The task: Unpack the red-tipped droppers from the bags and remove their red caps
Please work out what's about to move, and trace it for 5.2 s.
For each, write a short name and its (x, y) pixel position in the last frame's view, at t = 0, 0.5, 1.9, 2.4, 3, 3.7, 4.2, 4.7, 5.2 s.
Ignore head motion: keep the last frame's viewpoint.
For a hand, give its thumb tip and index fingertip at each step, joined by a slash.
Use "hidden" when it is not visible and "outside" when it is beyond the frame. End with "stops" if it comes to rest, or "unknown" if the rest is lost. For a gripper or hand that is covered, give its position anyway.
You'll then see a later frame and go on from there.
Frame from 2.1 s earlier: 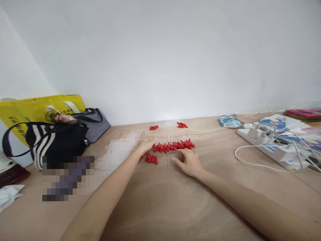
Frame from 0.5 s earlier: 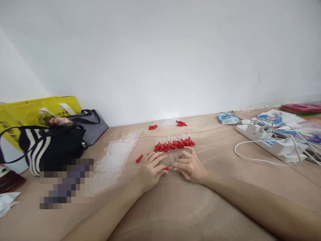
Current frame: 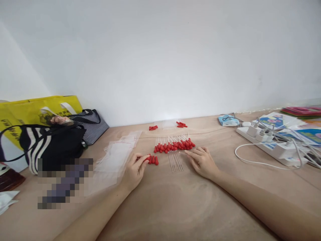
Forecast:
red dropper cap: (147, 159) (141, 156) hidden hidden hidden hidden hidden (145, 158) (145, 158)
red dropper cap: hidden (155, 149) (155, 149) (159, 163) (168, 166) (168, 169) (154, 162) (141, 155) hidden
clear dropper tube: hidden (156, 141) (156, 141) (169, 161) (173, 165) (174, 168) (178, 159) (183, 157) hidden
left hand: (145, 161)/(148, 156) (146, 156)/(144, 155) (156, 146)/(152, 150) (159, 163)/(157, 166) (167, 169)/(168, 166) (166, 170)/(167, 174) (152, 162)/(154, 162) (146, 155)/(144, 152) (155, 146)/(151, 148)
right hand: (191, 157)/(185, 154) (186, 157)/(181, 157) (184, 157)/(180, 158) (178, 166)/(175, 151) (175, 165)/(170, 166) (176, 167)/(174, 169) (184, 159)/(180, 156) (187, 156)/(182, 155) (184, 157)/(180, 158)

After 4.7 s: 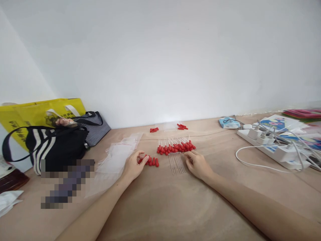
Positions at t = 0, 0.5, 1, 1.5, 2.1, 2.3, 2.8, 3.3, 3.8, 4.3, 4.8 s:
red dropper cap: hidden (159, 150) (161, 150) (161, 162) (165, 168) (166, 169) (166, 172) (159, 167) (140, 154) (137, 157) (139, 160)
clear dropper tube: hidden hidden hidden (171, 157) (171, 167) (171, 169) (172, 172) (173, 168) (173, 157) (166, 160) (164, 165)
left hand: (147, 156)/(145, 154) (156, 148)/(153, 149) (161, 147)/(159, 150) (161, 162)/(157, 165) (167, 171)/(168, 164) (166, 170)/(169, 167) (165, 173)/(167, 173) (157, 166)/(161, 168) (143, 155)/(140, 151) (140, 152)/(140, 156) (139, 152)/(138, 155)
right hand: (188, 158)/(183, 157) (185, 159)/(181, 160) (185, 158)/(181, 160) (181, 165)/(178, 152) (173, 168)/(170, 166) (172, 170)/(168, 167) (174, 171)/(171, 173) (179, 168)/(175, 168) (177, 159)/(173, 159) (168, 163)/(168, 164) (164, 164)/(169, 162)

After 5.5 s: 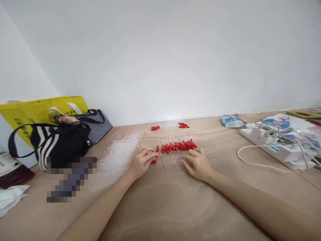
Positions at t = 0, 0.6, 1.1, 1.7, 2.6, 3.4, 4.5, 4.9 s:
red dropper cap: (157, 149) (157, 149) (157, 148) (165, 166) (167, 170) (134, 154) hidden hidden
clear dropper tube: (158, 141) (158, 141) (157, 140) (172, 166) (173, 169) (167, 155) (162, 164) (162, 164)
red dropper cap: hidden hidden hidden hidden hidden (162, 150) (163, 150) (158, 145)
left hand: (153, 156)/(157, 155) (143, 148)/(143, 149) (157, 146)/(155, 148) (163, 168)/(164, 169) (163, 169)/(168, 171) (138, 153)/(136, 154) (166, 145)/(160, 151) (158, 147)/(154, 151)
right hand: (184, 160)/(182, 159) (185, 159)/(183, 159) (185, 159)/(183, 160) (176, 170)/(173, 161) (177, 168)/(173, 171) (172, 159)/(170, 160) (188, 158)/(186, 158) (187, 158)/(184, 153)

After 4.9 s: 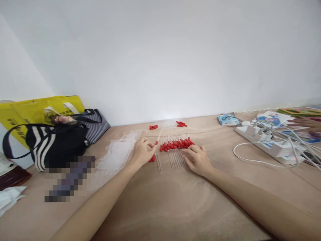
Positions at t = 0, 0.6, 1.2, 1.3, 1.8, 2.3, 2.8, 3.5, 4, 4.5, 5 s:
red dropper cap: (156, 144) (163, 166) (165, 167) (165, 168) (148, 159) (131, 154) (133, 155) hidden hidden hidden hidden
clear dropper tube: (160, 135) (170, 165) (171, 166) (171, 167) (177, 160) (165, 155) (161, 161) hidden hidden hidden hidden
red dropper cap: hidden hidden hidden hidden hidden hidden hidden (159, 146) (160, 163) (163, 165) (165, 169)
clear dropper tube: hidden hidden hidden hidden hidden hidden hidden (161, 139) (170, 160) (169, 165) (171, 168)
left hand: (156, 146)/(153, 150) (161, 167)/(160, 167) (163, 167)/(166, 167) (163, 167)/(167, 167) (144, 160)/(147, 158) (135, 153)/(134, 152) (135, 152)/(135, 152) (159, 147)/(156, 150) (157, 165)/(158, 165) (164, 168)/(167, 160) (163, 169)/(165, 170)
right hand: (184, 156)/(182, 151) (171, 166)/(168, 163) (172, 166)/(169, 167) (171, 166)/(169, 167) (179, 159)/(176, 157) (169, 158)/(167, 159) (163, 158)/(163, 162) (187, 153)/(185, 155) (175, 164)/(171, 153) (170, 165)/(167, 164) (172, 167)/(170, 168)

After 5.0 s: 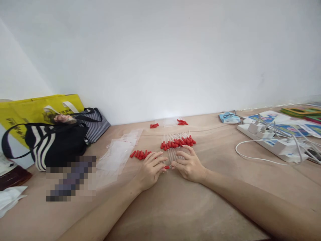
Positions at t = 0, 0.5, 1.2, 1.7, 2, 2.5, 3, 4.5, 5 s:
red dropper cap: (167, 167) (165, 168) (131, 148) (132, 154) hidden hidden hidden hidden hidden
clear dropper tube: (173, 167) (171, 167) (171, 153) (163, 159) hidden hidden hidden hidden hidden
red dropper cap: hidden hidden hidden hidden hidden (163, 146) (155, 156) (166, 168) (133, 144)
clear dropper tube: hidden hidden hidden hidden hidden (164, 139) (165, 148) (172, 167) (175, 151)
left hand: (165, 167)/(166, 169) (162, 167)/(165, 170) (134, 150)/(131, 149) (132, 149)/(132, 150) (149, 148)/(147, 150) (165, 143)/(160, 147) (159, 154)/(157, 157) (164, 167)/(166, 169) (133, 146)/(135, 141)
right hand: (173, 166)/(172, 166) (175, 167)/(173, 167) (175, 156)/(172, 156) (160, 163)/(164, 162) (169, 157)/(170, 158) (187, 154)/(185, 155) (184, 156)/(181, 145) (179, 165)/(175, 167) (180, 156)/(175, 154)

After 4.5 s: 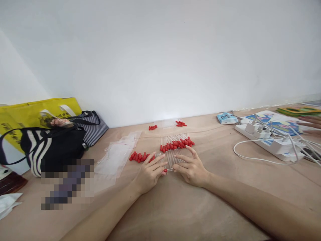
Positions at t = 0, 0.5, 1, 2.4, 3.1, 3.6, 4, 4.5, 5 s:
red dropper cap: (165, 171) (132, 147) (130, 154) hidden hidden hidden hidden hidden hidden
clear dropper tube: (171, 169) (174, 153) (164, 160) hidden hidden hidden hidden hidden hidden
red dropper cap: hidden hidden (161, 149) (163, 149) (161, 165) (164, 167) (152, 160) (131, 148) (127, 156)
clear dropper tube: hidden hidden hidden (163, 140) (168, 164) (170, 166) (182, 159) (173, 152) (167, 161)
left hand: (163, 170)/(165, 172) (132, 149)/(134, 144) (136, 154)/(133, 153) (160, 142)/(158, 145) (163, 165)/(161, 166) (165, 168)/(166, 167) (155, 166)/(158, 167) (133, 151)/(133, 146) (131, 153)/(130, 154)
right hand: (178, 167)/(174, 169) (179, 158)/(174, 156) (165, 160)/(165, 162) (184, 156)/(185, 159) (170, 165)/(167, 161) (173, 165)/(168, 166) (183, 160)/(179, 160) (178, 157)/(172, 155) (169, 160)/(169, 160)

